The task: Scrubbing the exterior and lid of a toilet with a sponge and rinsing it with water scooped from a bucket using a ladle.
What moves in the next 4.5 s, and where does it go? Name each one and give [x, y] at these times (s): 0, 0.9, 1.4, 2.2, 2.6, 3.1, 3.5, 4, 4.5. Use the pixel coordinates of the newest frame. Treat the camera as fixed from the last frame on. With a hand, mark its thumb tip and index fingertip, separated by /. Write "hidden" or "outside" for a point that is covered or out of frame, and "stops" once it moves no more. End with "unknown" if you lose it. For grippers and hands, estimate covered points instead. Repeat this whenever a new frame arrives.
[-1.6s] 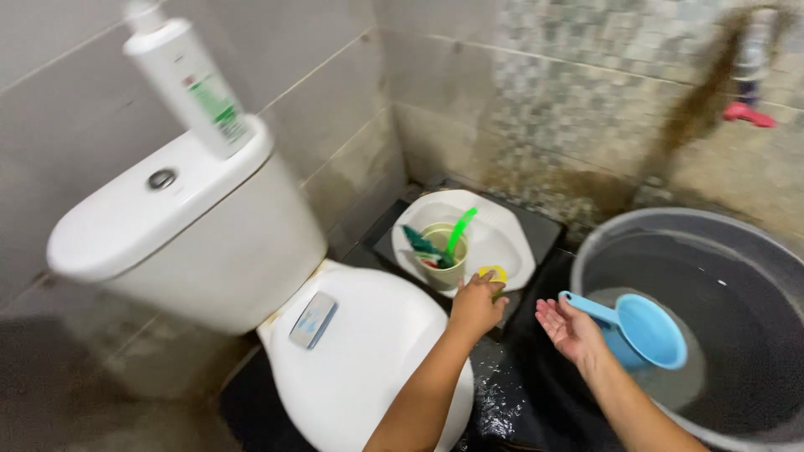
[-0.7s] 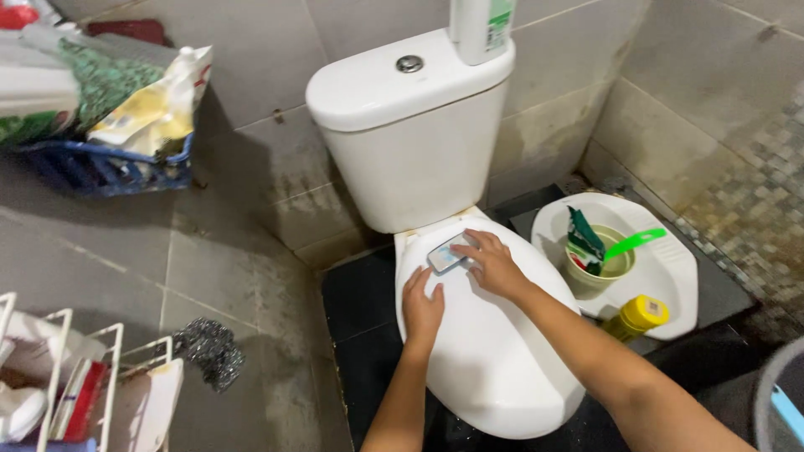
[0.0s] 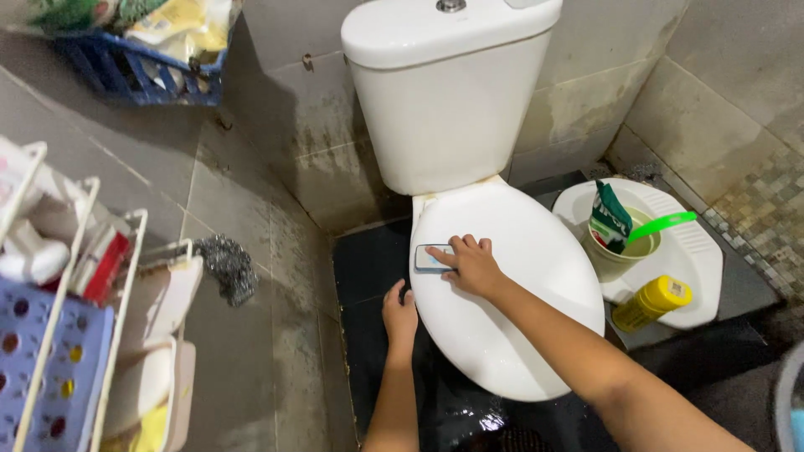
blue and white scrub brush: [436, 257] [519, 277] [486, 263] [590, 252] [595, 257] [581, 248] [572, 238] [574, 238] [561, 217]
left hand: [409, 290]/[402, 279] [460, 302]/[430, 275] [477, 333]/[440, 273] [475, 335]/[438, 278] [476, 333]/[437, 278] [473, 326]/[438, 271] [468, 328]/[433, 272] stops
right hand: [446, 278]/[430, 250] [512, 299]/[514, 265] [484, 281]/[489, 246] [578, 267]/[597, 239] [582, 270]/[595, 240] [571, 268]/[574, 233] [561, 258]/[563, 224] [563, 255]/[570, 220] [549, 230]/[559, 203]

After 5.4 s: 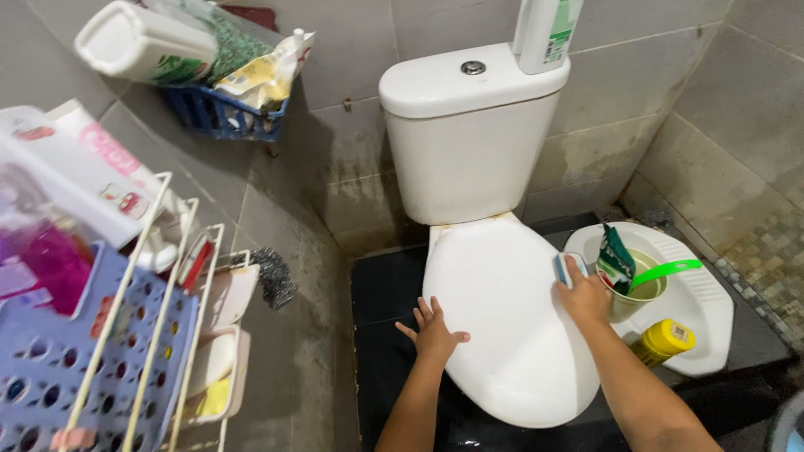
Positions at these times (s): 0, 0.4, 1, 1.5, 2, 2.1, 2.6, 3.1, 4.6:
blue and white scrub brush: [569, 270] [443, 296] [531, 343] [503, 359] [533, 394] [559, 365] [594, 309] [621, 257] [580, 95]
white oval toilet lid: [513, 321] [513, 321] [513, 321] [513, 321] [513, 321] [513, 321] [510, 323] [516, 279] [484, 142]
left hand: [472, 340]/[430, 298] [408, 309]/[395, 302] [443, 331]/[434, 335] [444, 334]/[436, 343] [453, 340]/[430, 343] [452, 341]/[433, 345] [437, 336]/[435, 347] [426, 288]/[428, 290] [458, 315]/[422, 287]
right hand: [556, 285]/[570, 257] [445, 318]/[433, 287] [529, 366]/[520, 329] [500, 382]/[493, 345] [529, 417]/[517, 381] [551, 386]/[550, 349] [584, 315]/[601, 290] [626, 254]/[618, 251] [566, 108]/[606, 79]

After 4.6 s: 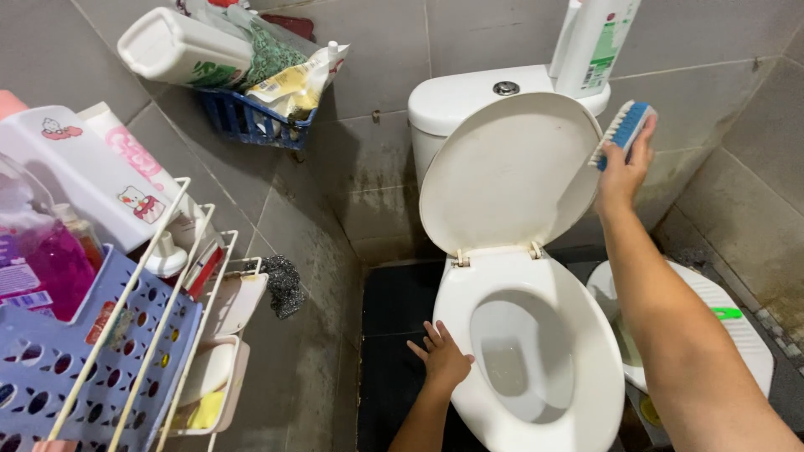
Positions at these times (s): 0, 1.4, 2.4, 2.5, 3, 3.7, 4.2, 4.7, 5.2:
blue and white scrub brush: [623, 134] [507, 140] [526, 131] [532, 148] [556, 243] [597, 186] [485, 256] [504, 254] [512, 262]
left hand: [471, 358]/[434, 323] [467, 370]/[429, 328] [461, 371]/[441, 364] [461, 370]/[439, 362] [467, 372]/[438, 351] [470, 374]/[430, 334] [474, 376]/[432, 334] [472, 375]/[432, 334] [468, 371]/[446, 348]
right hand: [606, 148]/[655, 119] [512, 156]/[492, 146] [539, 143]/[515, 142] [547, 156]/[520, 154] [570, 257]/[541, 247] [595, 200]/[568, 192] [493, 265]/[470, 259] [521, 263]/[497, 251] [549, 291]/[546, 281]

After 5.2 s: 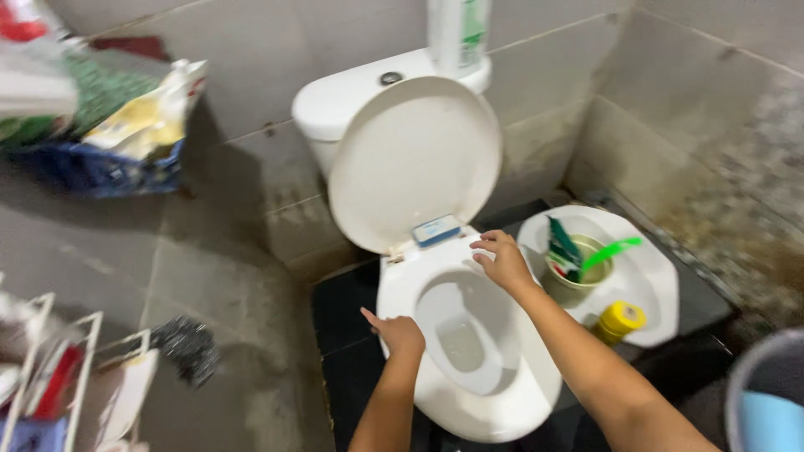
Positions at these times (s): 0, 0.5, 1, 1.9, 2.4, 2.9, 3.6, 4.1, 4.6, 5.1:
light blue plastic water ladle: [770, 423] [770, 423] [767, 435] [773, 441] outside [768, 439] [764, 335] [513, 221] [391, 131] [455, 159]
left hand: [423, 353]/[398, 337] [590, 317]/[579, 304] [746, 378]/[731, 360] [763, 389]/[754, 369] [762, 394]/[762, 380] [715, 354]/[714, 339] [584, 296]/[574, 284] [449, 211]/[442, 199] [367, 150]/[356, 130] [419, 202]/[412, 186]
right hand: [476, 257]/[472, 248] [664, 317]/[665, 312] [799, 419]/[798, 397] [768, 441]/[779, 443] outside outside outside [571, 228]/[578, 219] [413, 99]/[421, 89] [480, 133]/[488, 125]

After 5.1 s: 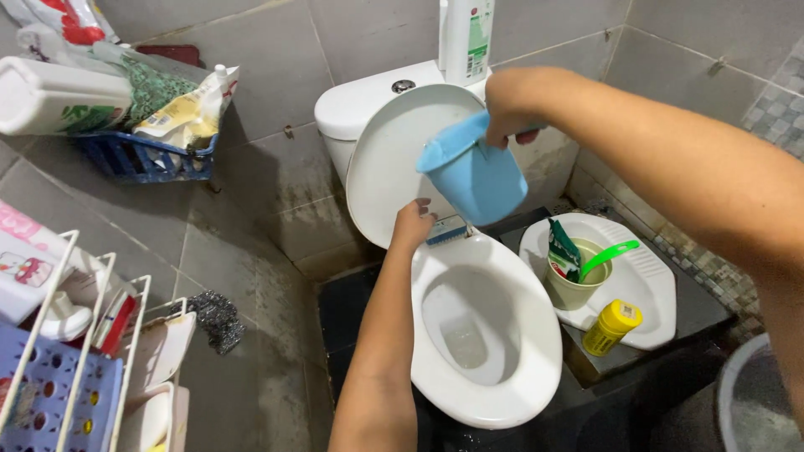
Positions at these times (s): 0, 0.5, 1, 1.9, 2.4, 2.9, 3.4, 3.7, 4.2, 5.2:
light blue plastic water ladle: [475, 172] [480, 141] [521, 147] [527, 176] [483, 257] [473, 302] [528, 331] [569, 316] [552, 233] [648, 231]
left hand: [433, 215]/[426, 199] [429, 165]/[429, 154] [434, 158]/[431, 143] [449, 238]/[444, 226] [441, 275]/[441, 271] [439, 318]/[435, 315] [429, 349]/[400, 313] [434, 351]/[403, 311] [425, 350]/[390, 306] [416, 352]/[387, 305]
right hand: [501, 146]/[509, 138] [500, 114]/[502, 104] [530, 111]/[523, 94] [541, 154]/[534, 136] [496, 244]/[487, 232] [493, 293]/[489, 287] [557, 320]/[554, 318] [592, 303]/[590, 304] [543, 257]/[538, 250] [689, 290]/[709, 275]

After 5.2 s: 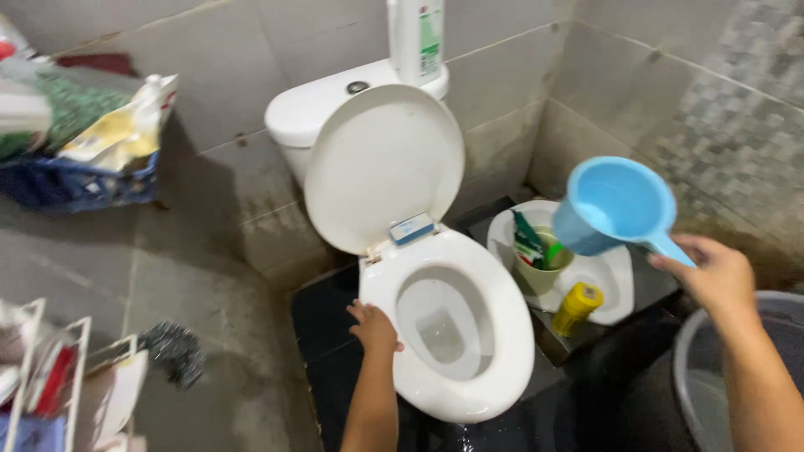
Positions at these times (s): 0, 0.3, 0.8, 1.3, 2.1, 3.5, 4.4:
light blue plastic water ladle: [613, 207] outside outside outside [778, 412] [432, 249] [461, 316]
left hand: [399, 346]/[367, 302] [399, 320]/[385, 307] [620, 340]/[607, 310] [714, 402]/[715, 371] [697, 369]/[690, 345] [447, 293]/[445, 296] [453, 371]/[450, 367]
right hand: [653, 261]/[670, 245] outside [798, 438]/outside outside outside [448, 293]/[454, 303] [507, 337]/[514, 326]

